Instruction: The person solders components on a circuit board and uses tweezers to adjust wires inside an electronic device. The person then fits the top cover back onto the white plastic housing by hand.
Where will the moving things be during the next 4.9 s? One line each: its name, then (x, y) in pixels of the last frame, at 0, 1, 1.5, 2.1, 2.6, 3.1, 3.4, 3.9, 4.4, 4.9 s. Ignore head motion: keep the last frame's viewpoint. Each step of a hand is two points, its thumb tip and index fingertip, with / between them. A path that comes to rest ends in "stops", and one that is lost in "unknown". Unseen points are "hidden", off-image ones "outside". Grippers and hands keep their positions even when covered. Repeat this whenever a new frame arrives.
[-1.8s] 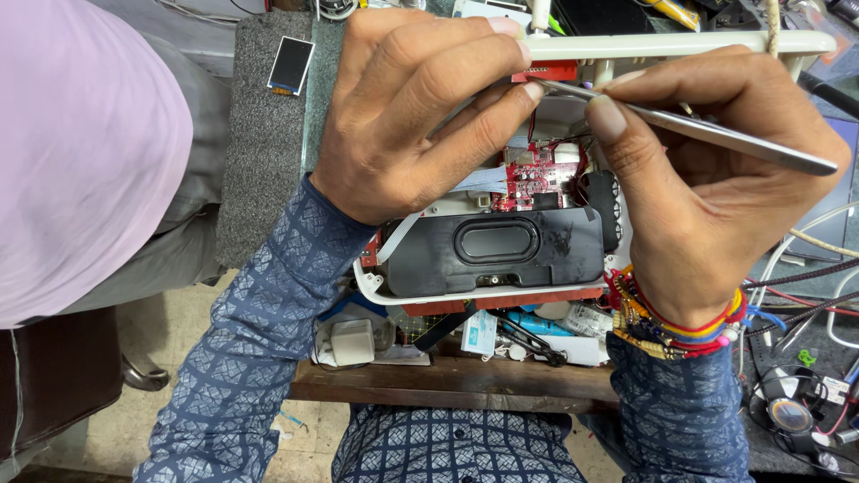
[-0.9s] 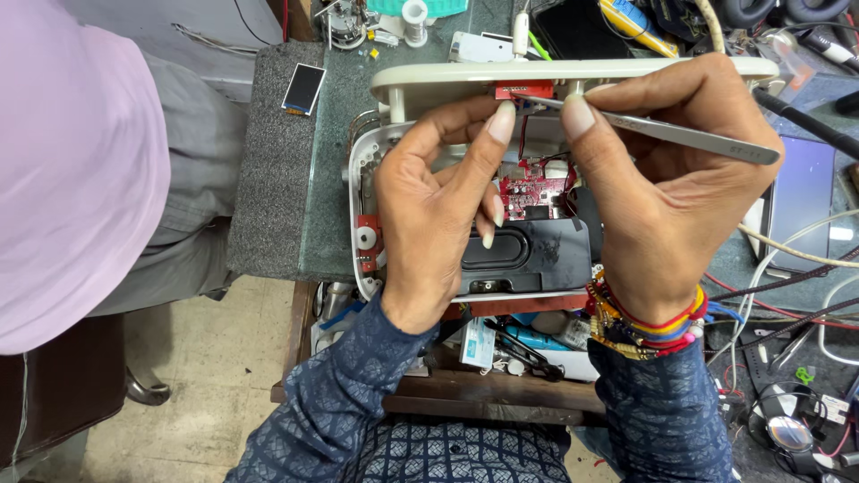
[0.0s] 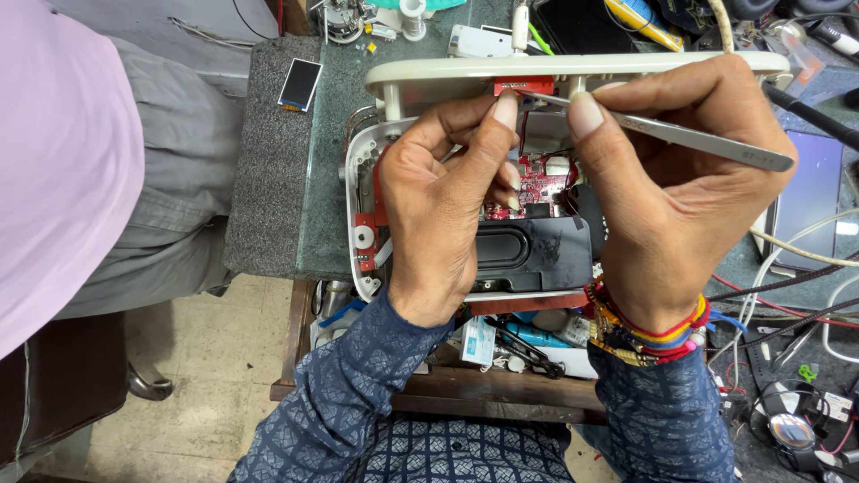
metal tweezers: (658, 129) (598, 229) (698, 269) hidden hidden hidden hidden hidden hidden hidden
black soldering iron: (809, 115) (809, 115) (809, 115) (809, 115) (798, 119) (723, 313) (708, 323) (711, 316) (708, 317) (700, 320)
off-white plastic top cover: (574, 71) (570, 71) (575, 72) (574, 73) (557, 74) (542, 79) stops
left hand: (503, 120)/(508, 107) (496, 119)/(500, 114) (510, 121)/(511, 119) (511, 121)/(509, 118) (503, 120)/(505, 119) (504, 117)/(506, 122) (507, 123)/(507, 128) stops
right hand: (587, 107)/(616, 121) (604, 251)/(616, 223) (690, 269)/(700, 269) (737, 239)/(801, 205) (813, 104)/(801, 121) (721, 283)/(724, 261) (700, 289)/(699, 283) (703, 279)/(697, 277) (700, 280)/(695, 278) (690, 282)/(688, 279)

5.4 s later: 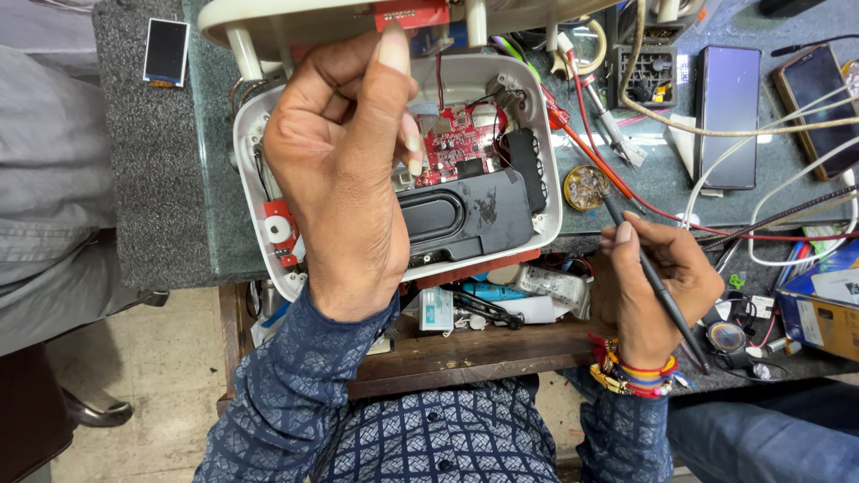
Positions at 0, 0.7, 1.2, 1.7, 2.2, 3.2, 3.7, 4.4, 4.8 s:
black soldering iron: (647, 267) (641, 275) (654, 265) (646, 266) (645, 269) (689, 250) (572, 125) (560, 113) (557, 110)
off-white plastic top cover: (436, 9) (436, 15) (441, 22) (441, 27) (438, 31) (451, 9) (428, 5) stops
left hand: (395, 69)/(406, 76) (393, 68)/(404, 74) (396, 74)/(407, 81) (400, 73)/(410, 80) (397, 74)/(408, 79) (389, 81)/(396, 77) (375, 76)/(391, 78) stops
right hand: (627, 227)/(629, 219) (623, 233)/(627, 223) (643, 225)/(639, 227) (632, 227)/(631, 226) (629, 228)/(629, 227) (691, 254)/(682, 225) (527, 135)/(556, 108) (506, 124)/(536, 97) (502, 119)/(532, 93)

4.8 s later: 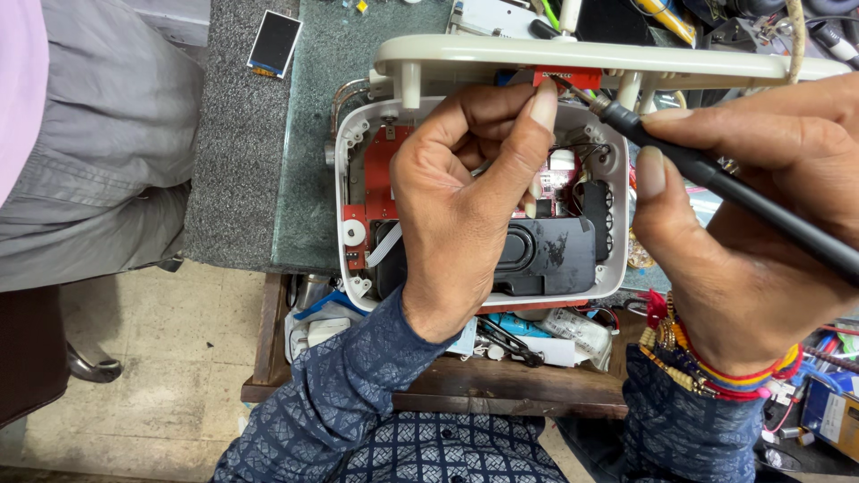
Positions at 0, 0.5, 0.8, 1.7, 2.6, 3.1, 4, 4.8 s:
black soldering iron: (715, 178) (710, 192) (720, 186) (721, 179) (708, 200) (820, 196) (673, 374) (738, 360)
off-white plastic top cover: (611, 59) (609, 59) (609, 59) (613, 62) (614, 66) (615, 69) (613, 85) (521, 127)
left hand: (543, 116)/(548, 113) (539, 115)/(545, 110) (541, 112)/(545, 112) (546, 118)/(551, 116) (546, 118)/(549, 118) (540, 125)/(542, 122) (544, 131)/(539, 125) (477, 216)/(470, 188)
right hand: (649, 174)/(688, 157) (644, 168)/(684, 152) (649, 167)/(689, 154) (657, 173)/(693, 144) (664, 193)/(696, 156) (788, 268)/(792, 223) (648, 345)/(657, 307) (717, 357)/(734, 328)

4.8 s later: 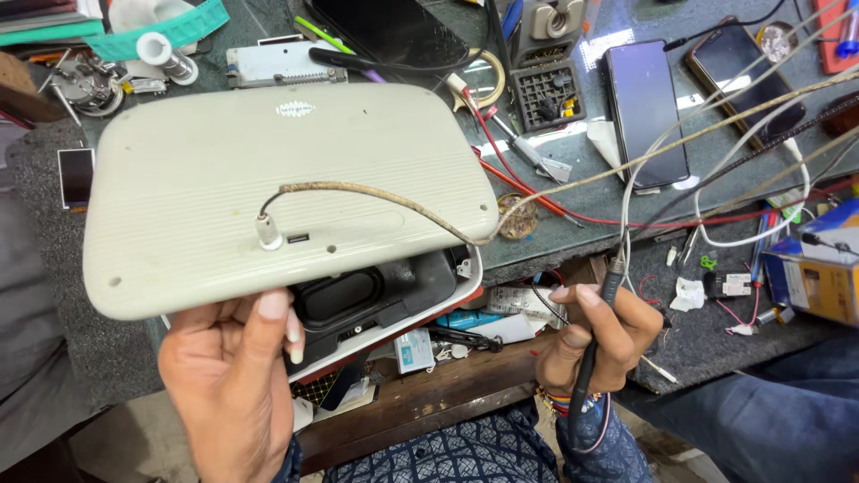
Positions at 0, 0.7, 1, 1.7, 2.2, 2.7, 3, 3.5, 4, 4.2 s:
black soldering iron: (599, 329) (579, 336) (584, 334) (527, 283) (522, 228) (529, 247) (592, 405) (409, 257) (376, 195) (373, 196)
off-white plastic top cover: (289, 190) (278, 217) (290, 204) (282, 229) (272, 159) (241, 170) (257, 161) (182, 180) (162, 153) (165, 153)
left hand: (274, 297)/(262, 270) (269, 316)/(241, 280) (278, 309)/(257, 280) (274, 231)/(243, 177) (289, 200)/(266, 150) (280, 227)/(259, 178) (250, 276)/(246, 236) (207, 268)/(236, 233) (179, 213)/(217, 198) (188, 208)/(224, 199)
right hand: (576, 334)/(590, 294) (552, 322)/(567, 294) (559, 314)/(575, 289) (504, 277)/(513, 276) (506, 228)/(503, 236) (510, 236)/(516, 223) (567, 348)/(584, 351) (371, 220)/(327, 202) (334, 158)/(288, 139) (324, 149)/(277, 134)

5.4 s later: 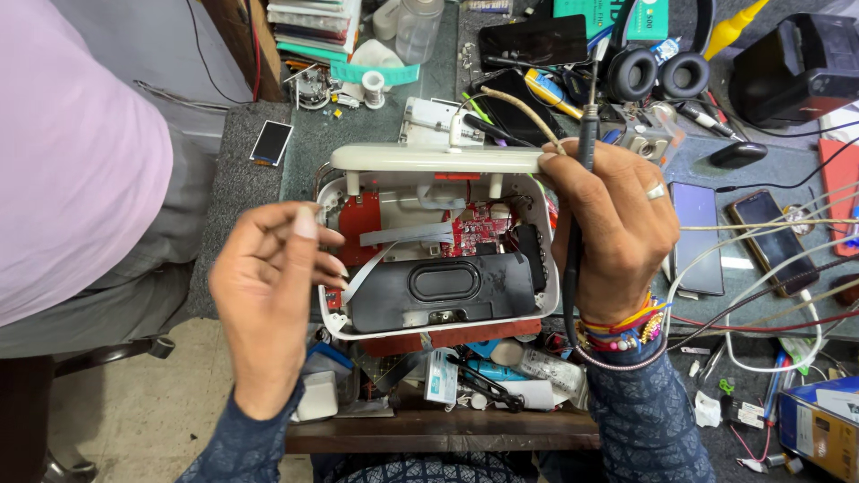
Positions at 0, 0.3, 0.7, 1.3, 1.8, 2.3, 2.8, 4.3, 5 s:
black soldering iron: (580, 208) (584, 211) (568, 249) (716, 353) (686, 345) (696, 382) (746, 335) (666, 165) (666, 165)
off-white plastic top cover: (450, 160) (457, 165) (474, 186) (479, 180) (487, 172) (486, 175) (455, 174) (474, 195) (492, 186)
beige charging cable: (540, 121) (540, 121) (540, 121) (540, 121) (540, 121) (540, 121) (540, 121) (540, 121) (754, 228)
left hand: (311, 220)/(315, 205) (278, 183)/(310, 161) (342, 189)/(346, 156) (351, 173)/(370, 152) (347, 160)/(371, 143) (348, 159)/(371, 145) (331, 164)/(349, 153) (338, 205)/(338, 154) (331, 169)/(369, 162)
right hand: (555, 165)/(553, 154) (555, 178)/(553, 168) (538, 224)/(537, 215) (697, 357)/(711, 309) (667, 348)/(676, 298) (706, 363)/(736, 374) (712, 295)/(717, 290) (642, 200)/(629, 177) (697, 192)/(706, 135)

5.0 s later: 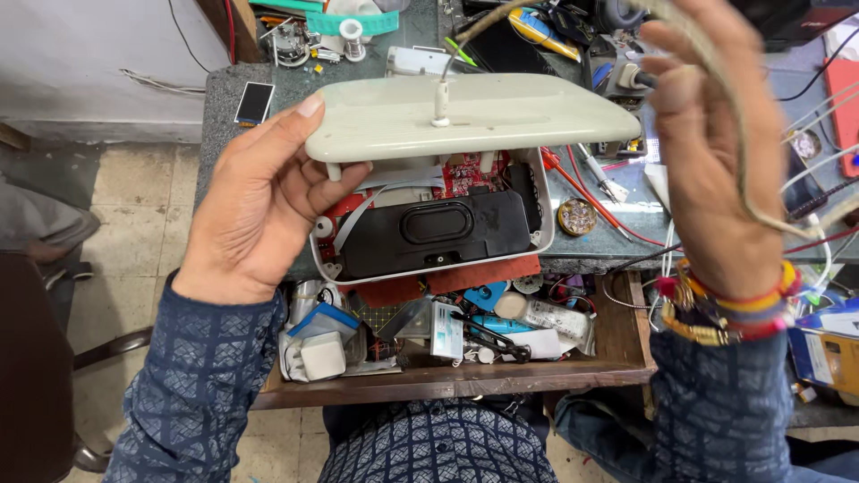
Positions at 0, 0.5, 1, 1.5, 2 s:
off-white plastic top cover: (470, 114) (454, 133) (427, 181) (429, 186) (420, 187)
beige charging cable: (732, 107) (565, 270) stops
left hand: (302, 107)/(342, 104) (299, 139)/(327, 97) (308, 199)/(292, 150) (330, 194)/(306, 155) (327, 201)/(294, 155)
right hand: (674, 85)/(681, 28) (614, 73)/(550, 83) (540, 155)/(538, 115) (526, 173)/(534, 133) (506, 173)/(512, 130)

